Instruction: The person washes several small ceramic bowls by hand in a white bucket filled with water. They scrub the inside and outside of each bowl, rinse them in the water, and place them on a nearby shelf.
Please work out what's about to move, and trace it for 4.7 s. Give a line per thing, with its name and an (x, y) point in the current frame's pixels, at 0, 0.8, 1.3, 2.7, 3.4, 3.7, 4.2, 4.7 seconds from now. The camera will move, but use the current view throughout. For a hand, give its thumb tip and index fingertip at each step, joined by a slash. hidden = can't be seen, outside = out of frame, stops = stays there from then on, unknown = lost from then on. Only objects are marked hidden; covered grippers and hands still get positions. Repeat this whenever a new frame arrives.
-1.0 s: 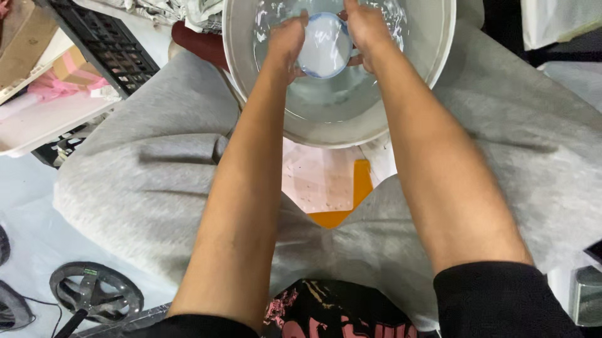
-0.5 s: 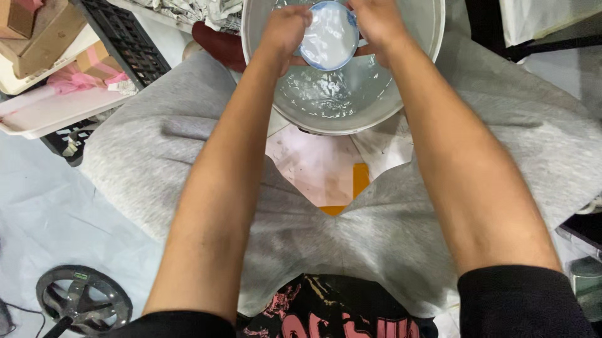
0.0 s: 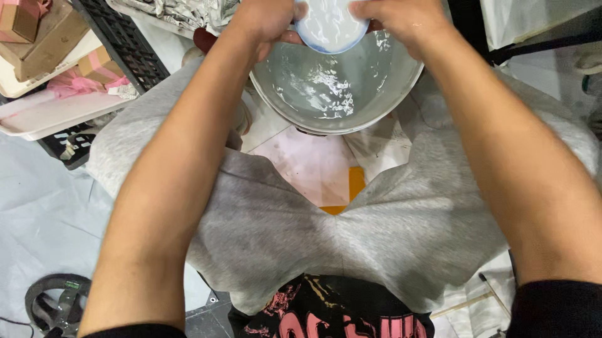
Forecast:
small blue-and-white ceramic bowl: (331, 19) (340, 19) (338, 32) (329, 34) (349, 32) (351, 24) (337, 44) (333, 66)
left hand: (307, 8)/(311, 5) (330, 26)/outside (316, 13)/(320, 1) (314, 8)/(323, 26) outside/(350, 4) outside (321, 16)/(318, 28) (335, 39)/(335, 59)
right hand: (356, 9)/(359, 9) (353, 16)/(354, 1) (350, 36)/(350, 8) (321, 69)/(331, 13) outside/(348, 4) outside (345, 34)/(342, 29) (336, 80)/(339, 71)

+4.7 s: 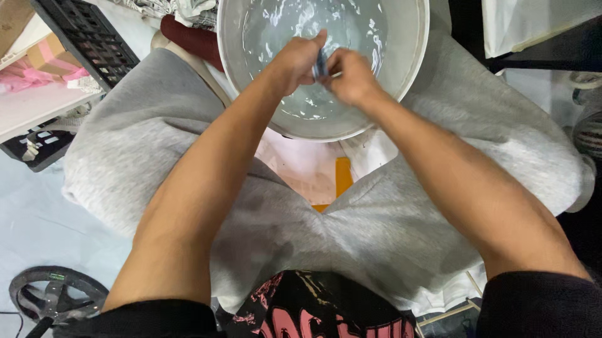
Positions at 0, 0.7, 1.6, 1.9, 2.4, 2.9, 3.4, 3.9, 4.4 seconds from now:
small blue-and-white ceramic bowl: (321, 63) (311, 90) (334, 13) outside (333, 23) (335, 24) (321, 36) (316, 42) (318, 40)
left hand: (323, 34)/(323, 54) (291, 79)/(288, 71) (314, 17)/(317, 9) outside (302, 29)/outside (307, 99)/(307, 68) (303, 99)/(312, 63) (309, 94)/(315, 64) (304, 97)/(313, 68)
right hand: (324, 79)/(327, 69) (328, 110)/(329, 93) (360, 27)/(353, 10) (355, 2)/outside (337, 17)/(342, 5) (340, 29)/(347, 14) (323, 33)/(333, 19) (320, 32)/(332, 26) (321, 37)/(333, 27)

